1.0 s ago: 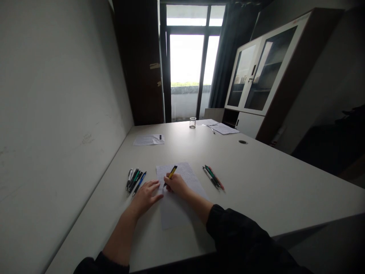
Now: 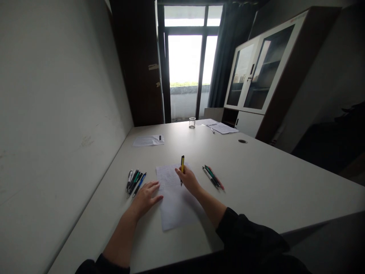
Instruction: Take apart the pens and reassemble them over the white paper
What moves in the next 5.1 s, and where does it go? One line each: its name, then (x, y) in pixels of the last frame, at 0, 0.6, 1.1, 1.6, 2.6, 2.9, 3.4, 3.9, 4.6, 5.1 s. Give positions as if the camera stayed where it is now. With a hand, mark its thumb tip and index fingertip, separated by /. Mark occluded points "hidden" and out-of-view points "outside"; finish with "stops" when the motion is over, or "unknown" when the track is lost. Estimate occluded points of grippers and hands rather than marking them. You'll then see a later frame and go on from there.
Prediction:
yellow and black pen: (182, 169) (197, 170) (198, 171) (197, 170) (218, 165) (217, 169) stops
right hand: (177, 170)/(179, 172) (196, 175)/(194, 163) (197, 178)/(192, 164) (196, 178)/(190, 166) (212, 168)/(214, 165) (213, 170)/(215, 169) (215, 169)/(216, 170) (215, 167)/(216, 169) (212, 168)/(213, 169) (211, 169)/(211, 170)

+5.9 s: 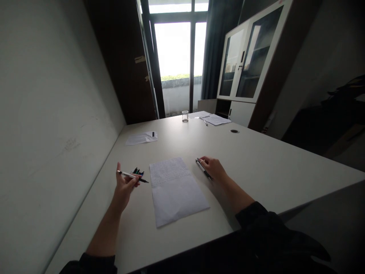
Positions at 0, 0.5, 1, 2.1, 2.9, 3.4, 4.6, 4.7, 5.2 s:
white pen barrel with black clip: (131, 176) (150, 175) (153, 174) (155, 174) (160, 181) stops
left hand: (137, 177)/(120, 165) (151, 173)/(140, 164) (156, 173)/(144, 163) (156, 174)/(146, 165) (161, 183)/(162, 181) (161, 185)/(162, 187) stops
right hand: (201, 160)/(199, 162) (182, 169)/(180, 172) (166, 184)/(168, 187) (168, 182)/(169, 187) (174, 179)/(172, 184) (174, 181)/(172, 184) (171, 182)/(169, 179) (170, 183)/(169, 179) (170, 181)/(171, 183)

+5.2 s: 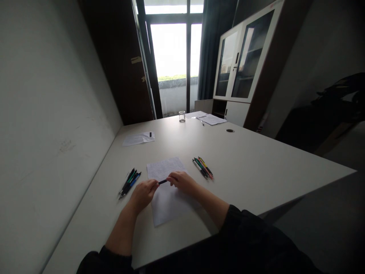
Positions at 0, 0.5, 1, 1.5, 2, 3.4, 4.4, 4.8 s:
white pen barrel with black clip: (157, 183) (157, 184) (157, 184) (156, 183) (156, 182) (146, 178) (150, 180) (153, 182)
silver pen tip cone: hidden hidden hidden (167, 177) (168, 175) (163, 185) (162, 191) (162, 191)
thin dark ink refill: hidden hidden hidden hidden hidden (157, 170) (162, 174) (164, 180)
left hand: (157, 185)/(159, 188) (157, 185)/(159, 187) (157, 185)/(158, 188) (157, 184)/(158, 186) (155, 184)/(159, 183) (147, 181)/(156, 171) (149, 184)/(158, 176) (153, 187)/(161, 180)

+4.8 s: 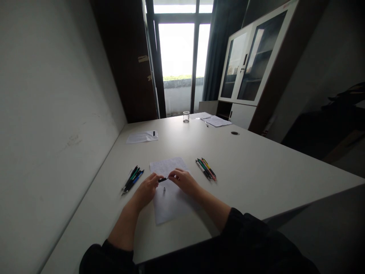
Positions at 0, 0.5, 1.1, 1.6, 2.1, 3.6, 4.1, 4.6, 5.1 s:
white pen barrel with black clip: (156, 180) (156, 180) (155, 179) (152, 176) (153, 177) (155, 178) (155, 178) (160, 182) (165, 182)
small pen spring: hidden hidden (175, 169) (170, 186) (168, 190) stops
thin dark ink refill: (167, 179) (168, 175) (169, 172) (163, 170) (164, 170) (180, 169) (171, 186) (172, 191) (172, 191)
left hand: (156, 185)/(165, 179) (155, 185)/(166, 175) (157, 182)/(166, 174) (154, 180)/(162, 172) (154, 180)/(162, 172) (155, 181)/(163, 174) (156, 180)/(161, 175) (162, 184)/(166, 182) (163, 183)/(165, 179)
right hand: (170, 178)/(169, 178) (172, 174)/(172, 175) (176, 170)/(175, 171) (171, 186)/(170, 187) (170, 190)/(170, 189) (186, 168)/(186, 170) (177, 195)/(174, 195) (176, 184)/(173, 179) (177, 184)/(176, 182)

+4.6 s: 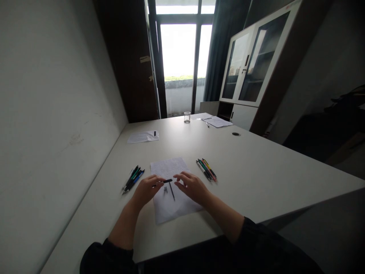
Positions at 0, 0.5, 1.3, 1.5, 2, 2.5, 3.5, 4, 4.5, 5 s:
white pen barrel with black clip: (160, 182) (165, 182) (165, 180) (166, 180) (171, 176) (172, 173) (166, 180) (162, 174) (160, 171) (161, 171)
black rubber pen grip: hidden hidden hidden hidden hidden hidden (175, 180) (182, 174) (179, 183) (179, 184)
left hand: (163, 184)/(166, 182) (164, 184)/(165, 179) (161, 179)/(162, 172) (163, 181)/(163, 172) (159, 177)/(161, 172) (159, 177)/(162, 173) (164, 182)/(165, 179) (157, 176)/(158, 175) (155, 174)/(155, 172) (155, 174)/(156, 172)
right hand: (177, 184)/(174, 179) (178, 184)/(176, 182) (177, 189)/(174, 186) (175, 190)/(174, 188) (176, 187)/(175, 186) (176, 185)/(175, 184) (178, 181)/(176, 180) (184, 176)/(183, 176) (182, 186)/(180, 184) (181, 187)/(180, 184)

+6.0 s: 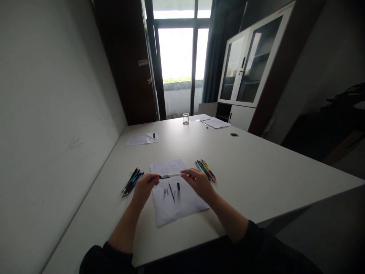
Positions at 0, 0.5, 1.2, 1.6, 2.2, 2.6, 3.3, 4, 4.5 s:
white pen barrel with black clip: (170, 176) (184, 180) (184, 184) (185, 184) (185, 185) (190, 183) (191, 178) (166, 174) (168, 176)
left hand: (158, 179)/(159, 177) (155, 178)/(156, 177) (156, 183)/(158, 178) (156, 184)/(159, 180) (156, 184)/(159, 181) (156, 184)/(159, 181) (156, 184)/(159, 180) (161, 180)/(162, 170) (160, 181)/(165, 176)
right hand: (184, 176)/(181, 174) (193, 188)/(188, 187) (193, 204)/(188, 197) (194, 202)/(188, 196) (194, 201)/(191, 199) (198, 199)/(195, 199) (200, 193)/(194, 189) (178, 176)/(176, 177) (175, 178)/(174, 176)

